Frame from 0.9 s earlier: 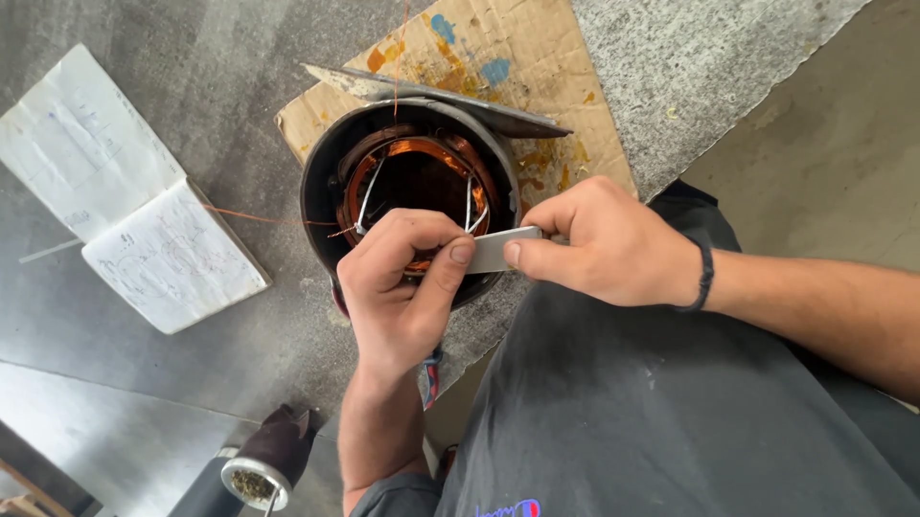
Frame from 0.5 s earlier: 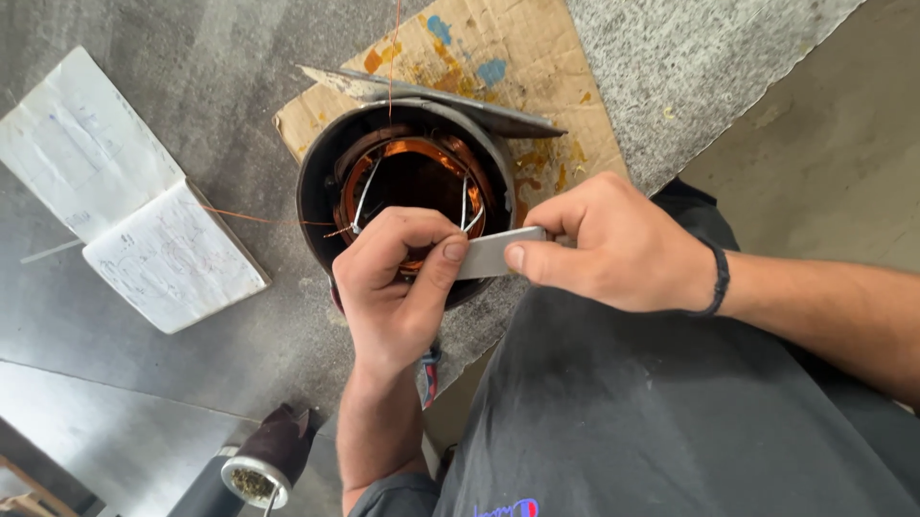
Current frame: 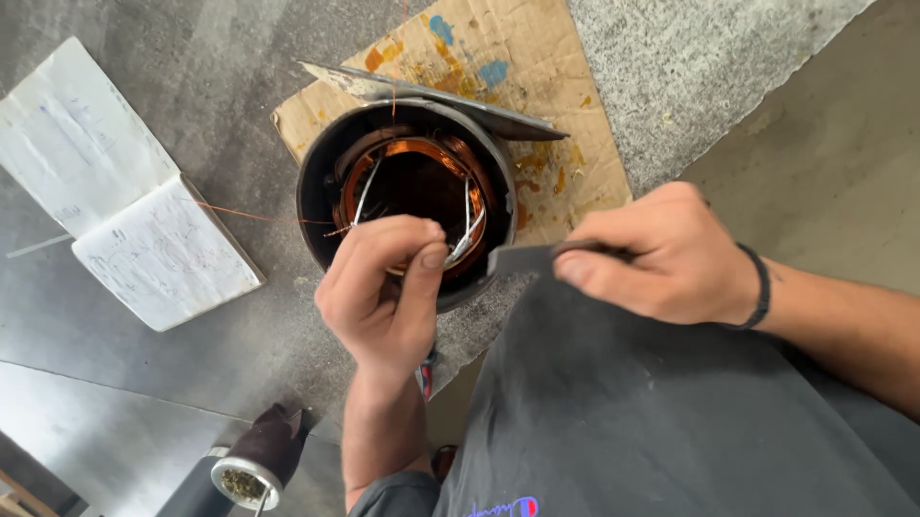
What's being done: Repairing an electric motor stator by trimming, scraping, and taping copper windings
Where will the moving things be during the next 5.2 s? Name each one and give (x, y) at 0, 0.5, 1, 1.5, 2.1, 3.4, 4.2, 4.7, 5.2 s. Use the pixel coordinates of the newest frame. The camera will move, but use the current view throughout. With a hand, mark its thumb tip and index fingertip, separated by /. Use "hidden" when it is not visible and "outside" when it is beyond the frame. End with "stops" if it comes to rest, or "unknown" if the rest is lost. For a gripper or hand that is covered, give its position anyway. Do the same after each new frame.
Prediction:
flat metal scraper blade: (529, 260) (557, 198) (547, 218) (475, 245) (489, 241) (485, 248) (486, 246) (565, 203) (501, 256)
left hand: (434, 239)/(436, 246) (464, 238)/(466, 243) (434, 249)/(438, 256) (445, 251)/(445, 257) (451, 248)/(450, 254) (452, 246)/(450, 253) (452, 248)/(451, 253) (432, 243)/(434, 250) (432, 244)/(425, 253)
right hand: (564, 263)/(568, 268) (579, 214)/(572, 187) (580, 219)/(553, 190) (528, 257)/(478, 225) (533, 254)/(523, 225) (533, 265)/(526, 239) (528, 253)/(527, 239) (581, 250)/(576, 169) (532, 260)/(537, 259)

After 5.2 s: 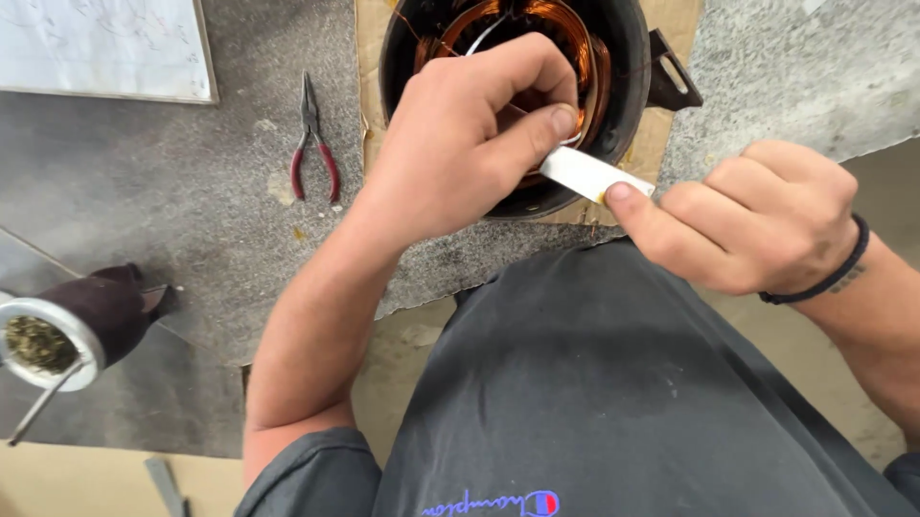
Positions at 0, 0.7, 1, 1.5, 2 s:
left hand: (561, 116)/(554, 120) (547, 124)/(542, 129) (548, 127)/(541, 130) (548, 132)/(537, 131) (554, 127)/(546, 130)
right hand: (632, 192)/(629, 195) (622, 173)/(651, 182) (618, 180)/(657, 194) (611, 189)/(628, 183) (623, 182)/(645, 187)

